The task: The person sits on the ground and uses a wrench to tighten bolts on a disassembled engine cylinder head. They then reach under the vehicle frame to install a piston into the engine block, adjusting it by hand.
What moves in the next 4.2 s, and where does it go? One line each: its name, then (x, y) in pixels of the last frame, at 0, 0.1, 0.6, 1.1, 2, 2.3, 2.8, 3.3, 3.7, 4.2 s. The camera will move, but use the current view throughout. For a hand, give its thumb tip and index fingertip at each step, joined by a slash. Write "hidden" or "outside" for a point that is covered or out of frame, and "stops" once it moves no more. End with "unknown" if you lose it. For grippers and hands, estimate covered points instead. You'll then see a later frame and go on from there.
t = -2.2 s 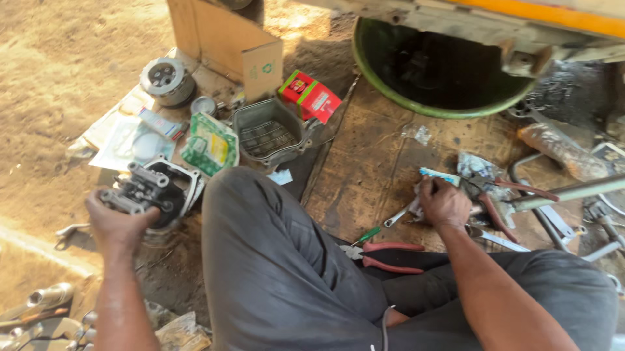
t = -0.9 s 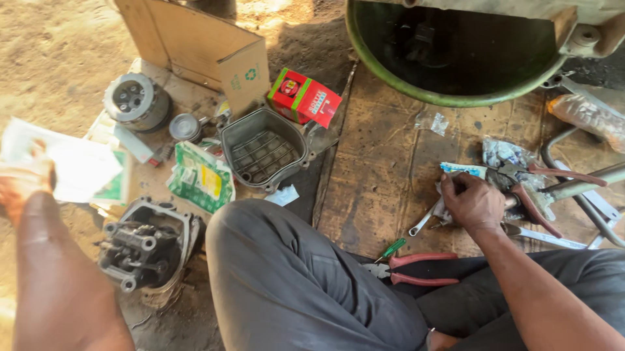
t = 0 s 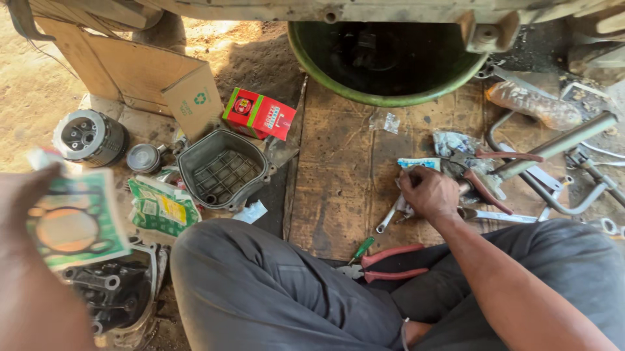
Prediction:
green gasket packet: (74, 220) (51, 224) (351, 199) (386, 237) stops
slim white box: (47, 160) (29, 149) (373, 129) (392, 157) stops
left hand: (58, 167)/(56, 185) (37, 154)/(40, 172) (369, 146)/(355, 146) (231, 134)/(229, 142) (173, 150)/(172, 134) (172, 153)/(171, 138) (169, 157)/(167, 140) (179, 154)/(163, 141) (179, 157)/(169, 146) (178, 155)/(175, 146)
right hand: (401, 174)/(409, 176) (401, 173)/(410, 177) (430, 142)/(411, 159) (380, 181)/(397, 151) (374, 181)/(394, 153) (374, 181)/(394, 152) (373, 181)/(393, 153) (375, 181)/(394, 152) (379, 180)/(397, 150) (385, 178)/(404, 147)

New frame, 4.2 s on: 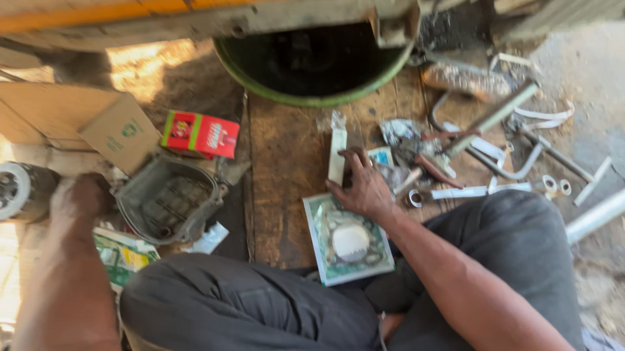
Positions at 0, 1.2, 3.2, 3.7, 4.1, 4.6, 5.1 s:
left hand: (110, 197)/(107, 188) outside outside outside outside outside outside
right hand: (328, 184)/(341, 150) outside unknown

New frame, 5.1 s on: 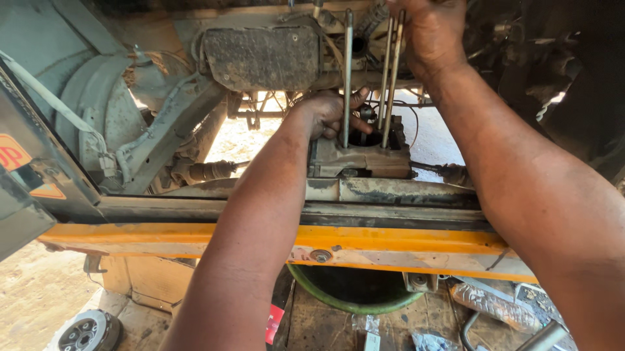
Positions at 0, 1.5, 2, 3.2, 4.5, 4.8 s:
left hand: (366, 90)/(358, 107) (358, 78)/(369, 102) (357, 83)/(366, 104) (356, 78)/(368, 107) (356, 87)/(357, 105) (356, 87)/(357, 102)
right hand: outside (367, 104)/(362, 102) (393, 100)/(386, 105) (392, 103)/(384, 107) (396, 106)/(395, 104) (393, 106)/(390, 106)

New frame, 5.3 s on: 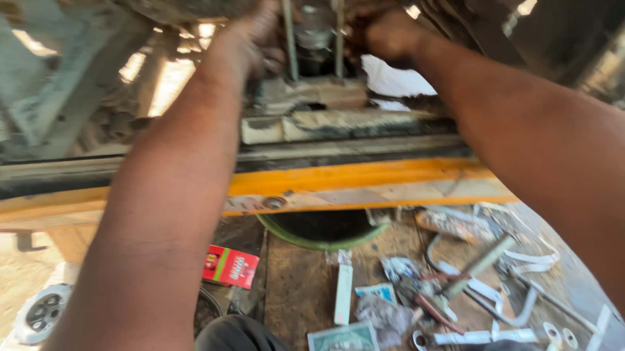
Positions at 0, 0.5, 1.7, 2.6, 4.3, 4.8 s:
silver piston: (314, 35) (308, 29) (309, 22) (312, 29) (299, 4) (305, 18)
left hand: outside/(295, 19) (291, 3)/(299, 24) outside/(303, 19) (300, 3)/(310, 25) (298, 11)/(306, 32) (300, 23)/(310, 46)
right hand: (343, 30)/(342, 31) (341, 32)/(337, 26) (359, 53)/(337, 15) (325, 20)/outside (273, 66)/(286, 55) unknown

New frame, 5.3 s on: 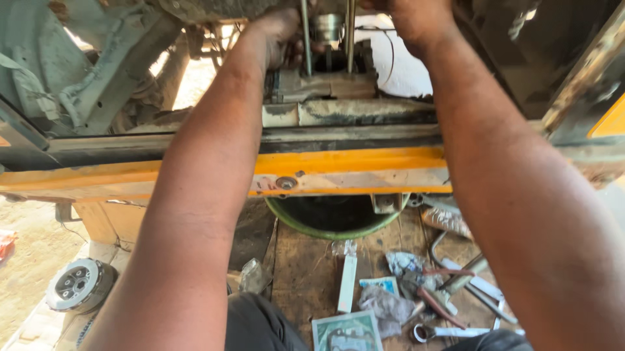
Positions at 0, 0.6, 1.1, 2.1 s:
left hand: outside/(320, 29) outside/(319, 7) (308, 28)/(314, 17) (308, 15)/(327, 1)
right hand: outside (359, 28)/(352, 26) (352, 35)/(345, 33) (350, 27)/(346, 19)

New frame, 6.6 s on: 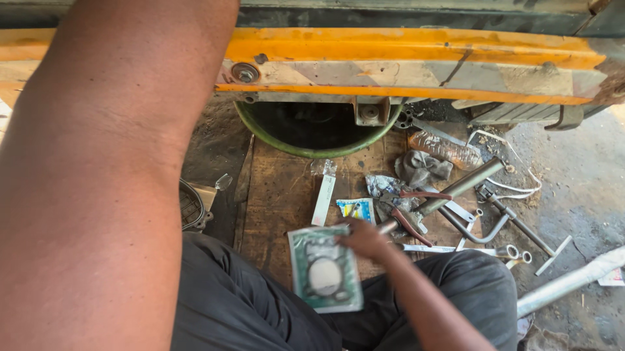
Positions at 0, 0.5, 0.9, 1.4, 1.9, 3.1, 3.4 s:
green gasket packet: (324, 268) (396, 140) stops
green-handled screwdriver: hidden (311, 278) (357, 226) (475, 93) outside outside outside
right hand: (334, 236)/(347, 214) (363, 223)/(358, 216) (335, 282)/(324, 274) (454, 53)/(444, 60) outside outside outside

